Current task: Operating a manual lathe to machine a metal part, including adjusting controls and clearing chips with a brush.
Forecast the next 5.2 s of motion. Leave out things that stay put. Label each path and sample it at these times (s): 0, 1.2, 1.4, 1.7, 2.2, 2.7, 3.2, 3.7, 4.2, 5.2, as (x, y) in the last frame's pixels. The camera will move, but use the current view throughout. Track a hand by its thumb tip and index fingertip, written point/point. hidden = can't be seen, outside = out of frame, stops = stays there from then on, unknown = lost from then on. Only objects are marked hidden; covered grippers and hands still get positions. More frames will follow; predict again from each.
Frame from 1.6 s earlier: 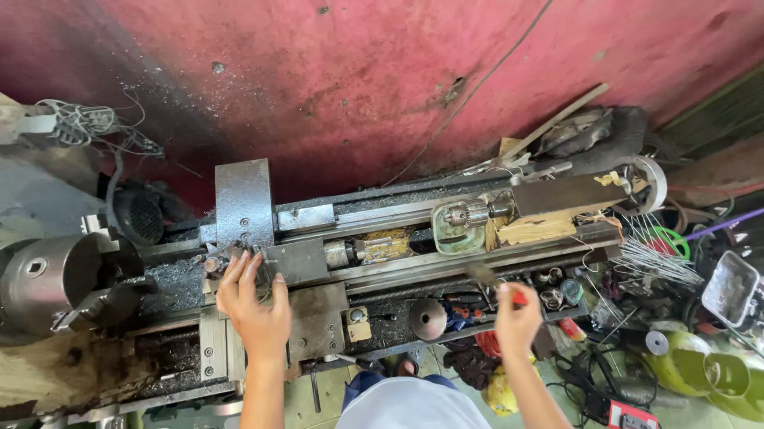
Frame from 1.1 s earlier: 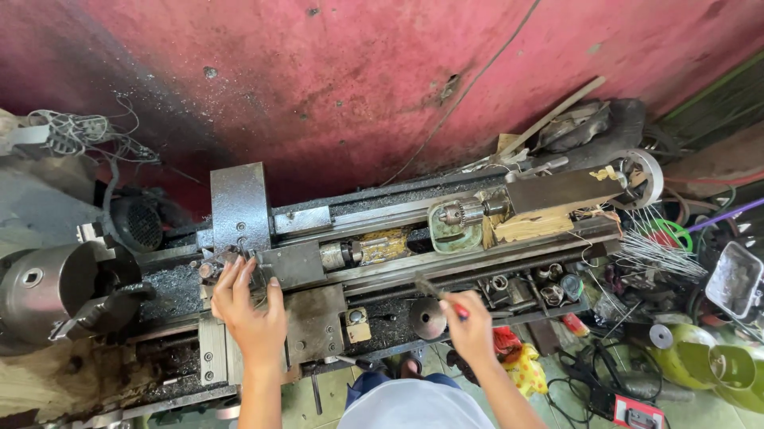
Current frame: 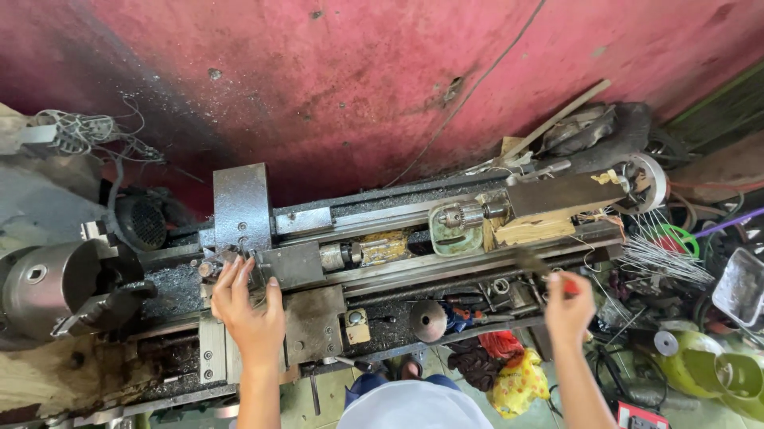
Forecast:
red-handled brush: (552, 276) (447, 291) (389, 299) (438, 287) (434, 290) (490, 282) (376, 211) (380, 194) (364, 192) (415, 262)
right hand: (554, 277)/(561, 275) (442, 299)/(440, 297) (389, 304)/(388, 300) (439, 285)/(444, 282) (435, 290)/(439, 286) (490, 287)/(493, 287) (381, 207)/(384, 208) (384, 190)/(383, 192) (377, 200)/(370, 195) (421, 278)/(420, 266)

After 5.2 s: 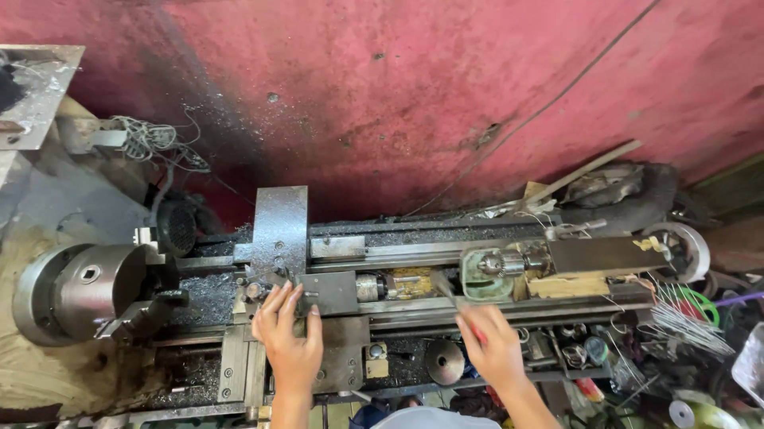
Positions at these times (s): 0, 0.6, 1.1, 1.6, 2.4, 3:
red-handled brush: (460, 307) (480, 305) stops
left hand: (314, 311)/(300, 287) (312, 309)/(298, 286) (313, 311)/(302, 285) (315, 311)/(303, 288) (308, 319)/(296, 292) outside
right hand: (458, 323)/(458, 310) (465, 315)/(473, 299) (444, 346)/(446, 324) (499, 281)/(506, 248) (507, 275)/(501, 242) (504, 283)/(505, 249)

